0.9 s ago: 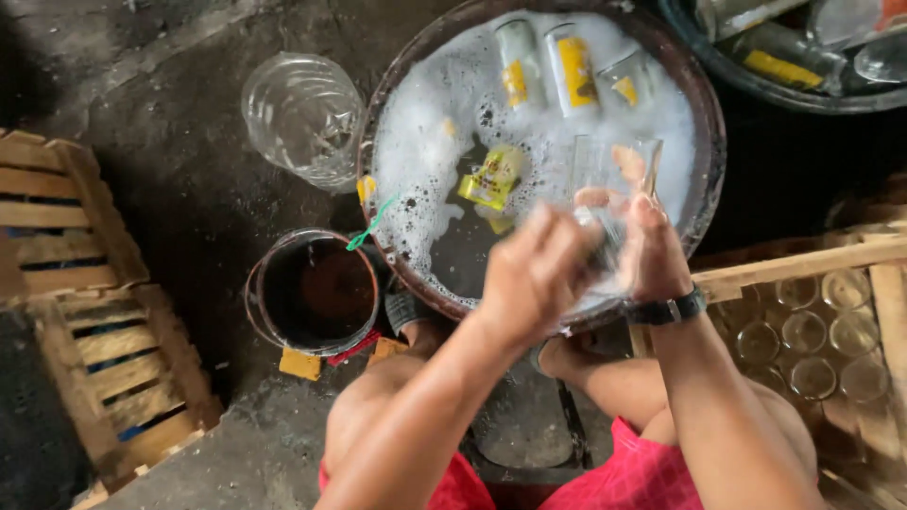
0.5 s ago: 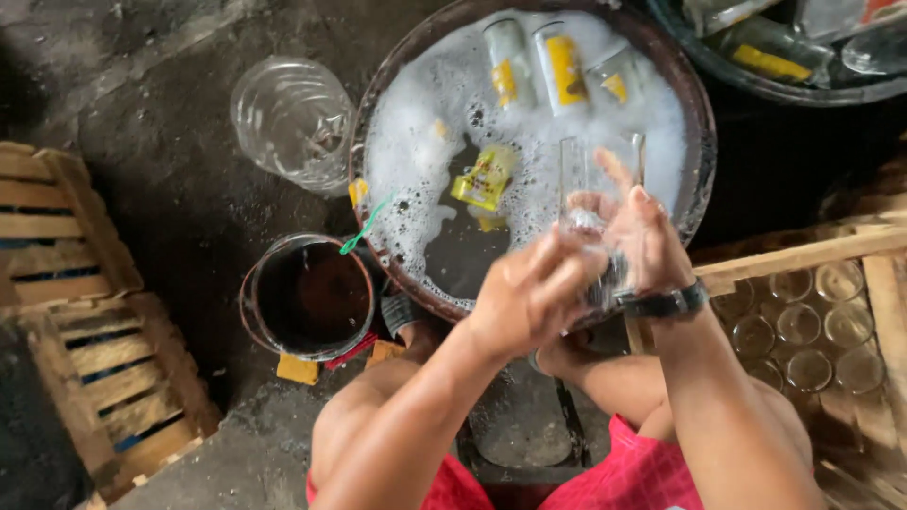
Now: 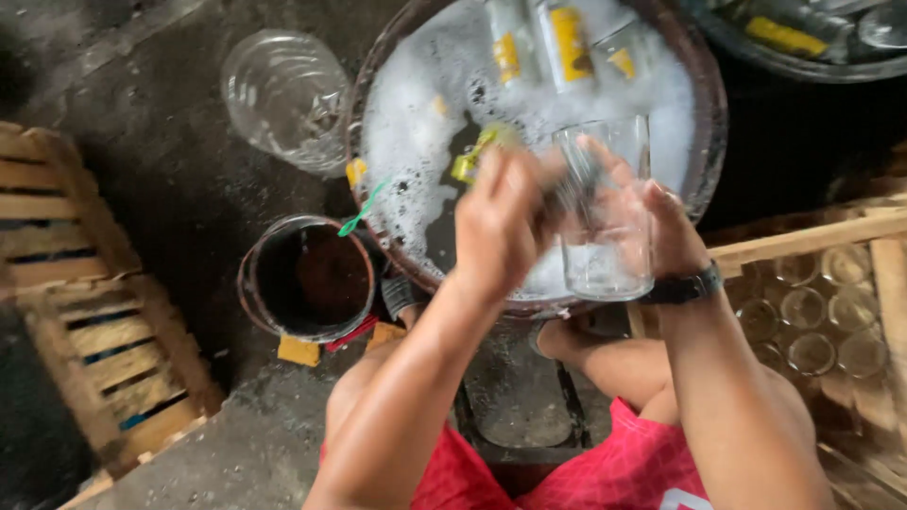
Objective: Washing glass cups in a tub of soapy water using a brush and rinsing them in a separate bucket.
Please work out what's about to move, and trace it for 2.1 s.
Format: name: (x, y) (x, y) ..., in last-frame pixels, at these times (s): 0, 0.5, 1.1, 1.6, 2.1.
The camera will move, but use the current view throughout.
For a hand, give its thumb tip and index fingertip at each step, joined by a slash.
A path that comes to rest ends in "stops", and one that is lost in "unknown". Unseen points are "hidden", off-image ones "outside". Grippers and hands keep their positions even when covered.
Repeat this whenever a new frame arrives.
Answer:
clear glass cup: (607, 208) (584, 218) (596, 202) (607, 200) (596, 189)
gray steel wool scrubber: (571, 177) (559, 171) (591, 193) (601, 229) (563, 200)
left hand: (563, 205)/(562, 181) (566, 182)/(548, 147) (573, 208)/(591, 185) (581, 231)/(584, 204) (543, 209)/(547, 180)
right hand: (658, 190)/(576, 148) (628, 185)/(571, 154) (642, 168)/(580, 149) (648, 164)/(574, 150) (656, 168)/(569, 164)

